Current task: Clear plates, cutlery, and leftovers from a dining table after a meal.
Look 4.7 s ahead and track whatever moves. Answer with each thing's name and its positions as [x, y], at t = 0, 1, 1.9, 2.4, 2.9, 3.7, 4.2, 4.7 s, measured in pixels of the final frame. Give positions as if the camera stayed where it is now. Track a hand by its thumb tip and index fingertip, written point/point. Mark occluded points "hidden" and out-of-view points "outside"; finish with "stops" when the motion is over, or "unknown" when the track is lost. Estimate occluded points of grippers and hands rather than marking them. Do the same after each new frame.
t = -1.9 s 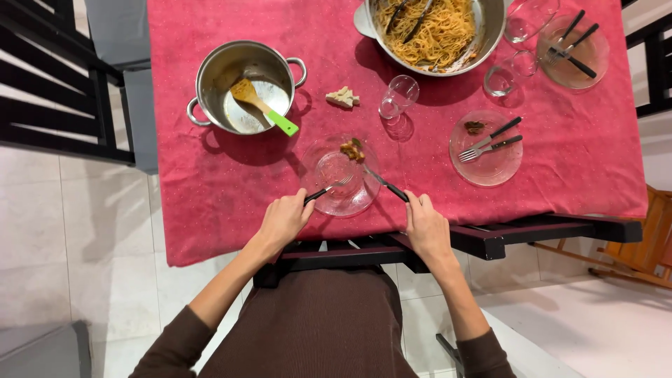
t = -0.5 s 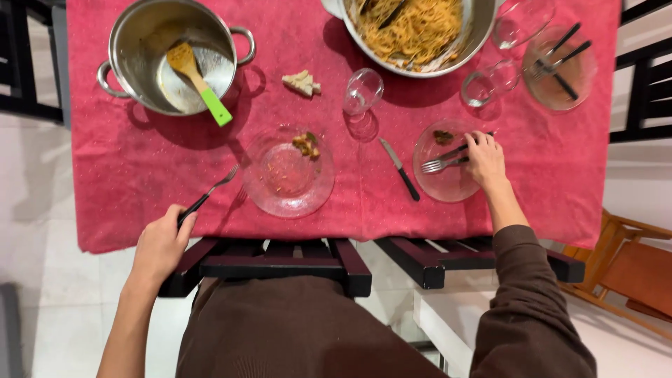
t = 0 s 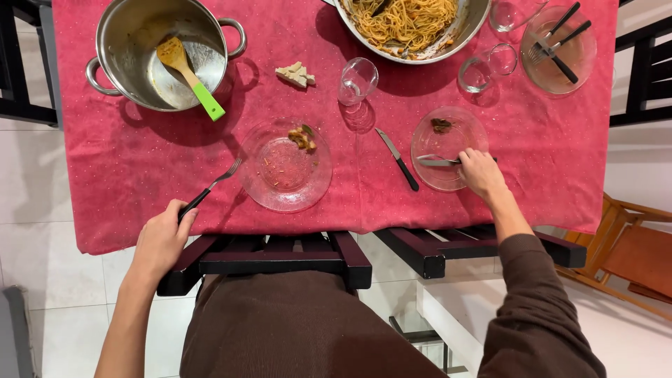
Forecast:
black-handled fork: [211, 187] [209, 189] [278, 187] [285, 188] [285, 192] [259, 179] [260, 179] [246, 178]
black-handled fork and knife pair: [454, 162] [390, 170] stops
small clear glass plate: [449, 148] [446, 152] [405, 183] [360, 185] [342, 186] [443, 153] [437, 151] [437, 151]
brown food scrap: [441, 125] [438, 128] [389, 158] [335, 157] [301, 162] [257, 146] stops
left hand: [194, 211]/[185, 211] [193, 212]/[186, 211] [263, 197]/[256, 192] [279, 198]/[269, 197] [274, 208]/[264, 211] [243, 199]/[233, 199] [232, 193]/[226, 183] [206, 195]/[192, 179]
right hand: [462, 169]/[464, 160] [469, 170]/[481, 170] [438, 213]/[441, 195] [404, 201]/[399, 186] [387, 190]/[378, 177] [471, 181]/[474, 165] [453, 190]/[474, 196] [342, 252]/[377, 245]

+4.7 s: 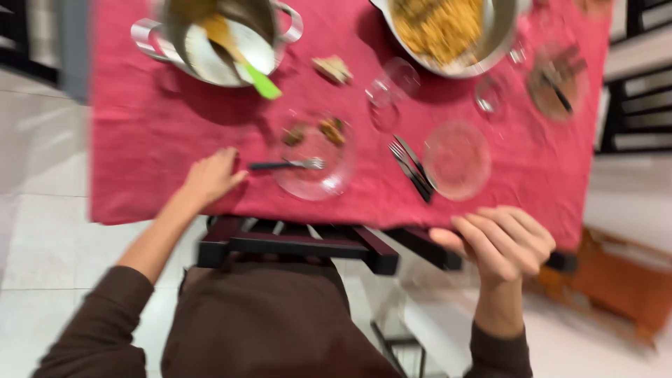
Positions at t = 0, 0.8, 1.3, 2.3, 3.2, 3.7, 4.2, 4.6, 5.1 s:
black chair with grey cushion: [47, 47] [47, 47] [47, 47] outside outside outside stops
left hand: [243, 173]/[230, 156] [19, 314]/[18, 306] outside outside outside outside outside outside [292, 5]/[308, 20]
right hand: [434, 222]/[461, 220] [148, 189]/[154, 195] [148, 213]/[156, 210] [158, 224]/[157, 223] [169, 219]/[165, 224] [201, 211]/[206, 213] [181, 183]/[192, 184] [150, 117]/[162, 121] [142, 61]/[163, 81]

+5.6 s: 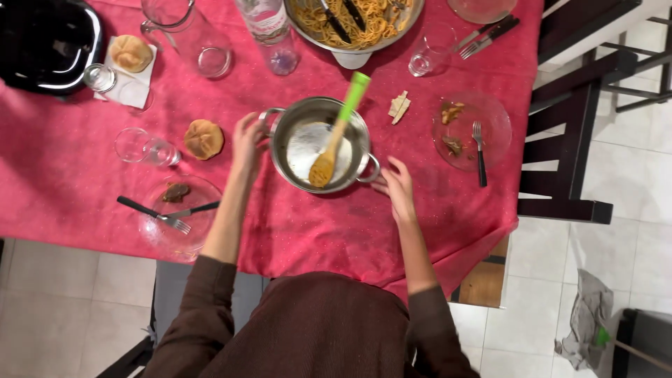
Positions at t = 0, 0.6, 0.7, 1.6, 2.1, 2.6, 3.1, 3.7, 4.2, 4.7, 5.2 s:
steel pot with green-handled wooden spatula: [320, 145] [295, 139] stops
large clear glass plate: [181, 217] [181, 217] [181, 217] [271, 242] [385, 233] [421, 225] [421, 225] [421, 225] [417, 221] [470, 192] [488, 172]
black-handled fork: [154, 214] [154, 214] [154, 214] [236, 247] [353, 222] [382, 202] [410, 233] [389, 225] [363, 214] hidden hidden
black-handled table knife: [191, 211] [191, 211] [191, 211] [275, 235] [394, 230] [422, 228] [458, 213] [411, 220] [381, 213] [441, 170] [443, 146]
dark brown food scrap: [175, 192] [175, 192] [175, 192] [259, 218] [388, 207] [430, 201] [430, 201] [430, 201] [424, 197] [476, 161] [483, 115]
left hand: [259, 122]/[255, 113] [93, 199]/[88, 202] [116, 204]/[115, 208] [216, 238]/[222, 243] [337, 206]/[340, 209] [374, 183]/[370, 187] [416, 207]/[412, 211] [388, 231]/[384, 220] [364, 219]/[356, 210] [418, 173]/[411, 163] [429, 151]/[418, 146]
right hand: [386, 169]/[390, 157] [301, 207]/[296, 203] [260, 218]/[257, 210] [307, 217]/[308, 209] [420, 233]/[422, 226] [450, 241]/[452, 236] [450, 250]/[445, 243] [448, 243]/[444, 241] [452, 229]/[433, 221] [516, 192]/[487, 188] [530, 168]/[504, 169]

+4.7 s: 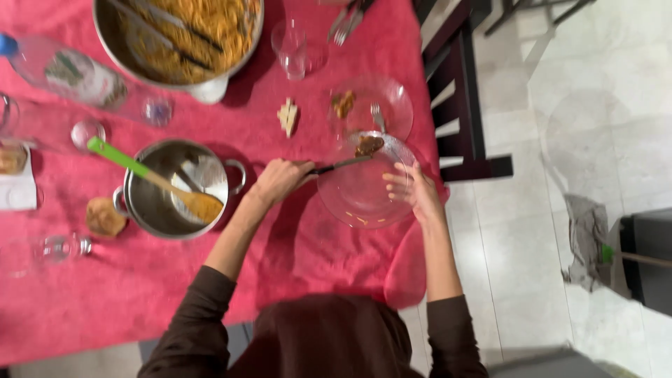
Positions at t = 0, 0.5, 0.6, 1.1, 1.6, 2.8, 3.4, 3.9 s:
large clear glass plate: [369, 180] [383, 153] [384, 153] [396, 151] [395, 149] [387, 142] [418, 93] [421, 87]
black-handled table knife: [338, 165] [338, 138] [337, 144] [335, 138] [342, 146] [340, 139] [356, 158] [355, 140]
dark brown food scrap: [369, 145] [363, 96] stops
left hand: [315, 177]/[307, 168] [324, 149]/[315, 146] [323, 153]/[315, 148] [321, 154]/[313, 151] [326, 159]/[321, 155] [323, 152]/[317, 153] [339, 171]/[335, 168] [341, 158]/[337, 155]
right hand: [419, 162]/[397, 164] [428, 132]/[410, 139] [431, 133]/[412, 141] [450, 132]/[427, 139] [446, 128]/[424, 137] [436, 123]/[418, 129] [450, 111]/[446, 103] [459, 107]/[454, 97]

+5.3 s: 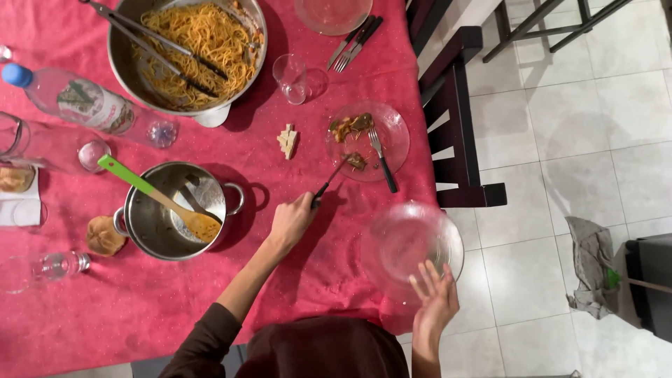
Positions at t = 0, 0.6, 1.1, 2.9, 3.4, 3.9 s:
large clear glass plate: [413, 250] [406, 271] [403, 281] [392, 105] outside outside
black-handled fork: hidden hidden [364, 67] [331, 60] stops
black-handled table knife: [329, 181] [357, 48] [356, 49] [350, 42] stops
left hand: [313, 205]/[308, 201] [352, 67]/[353, 58] [372, 58]/[371, 50] [299, 278]/[298, 272] unknown

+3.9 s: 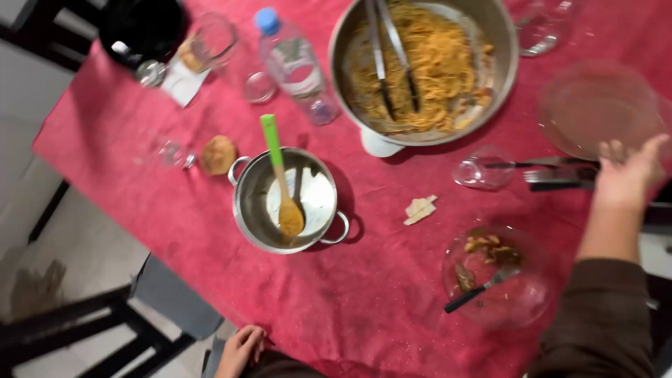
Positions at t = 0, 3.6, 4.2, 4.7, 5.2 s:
large clear glass plate: [603, 112] [573, 118] stops
white paper napkin: [185, 80] [78, 41] [164, 320] [181, 300] [214, 315]
left hand: [256, 332]/[263, 332] [63, 59]/[60, 50] [113, 342]/[144, 319] [107, 304]/[113, 297] [132, 344]/[140, 332]
right hand: [669, 135]/[652, 149] [305, 375]/[312, 356] [156, 341]/[195, 290] [191, 327]/[197, 313] [232, 309]/[231, 307]

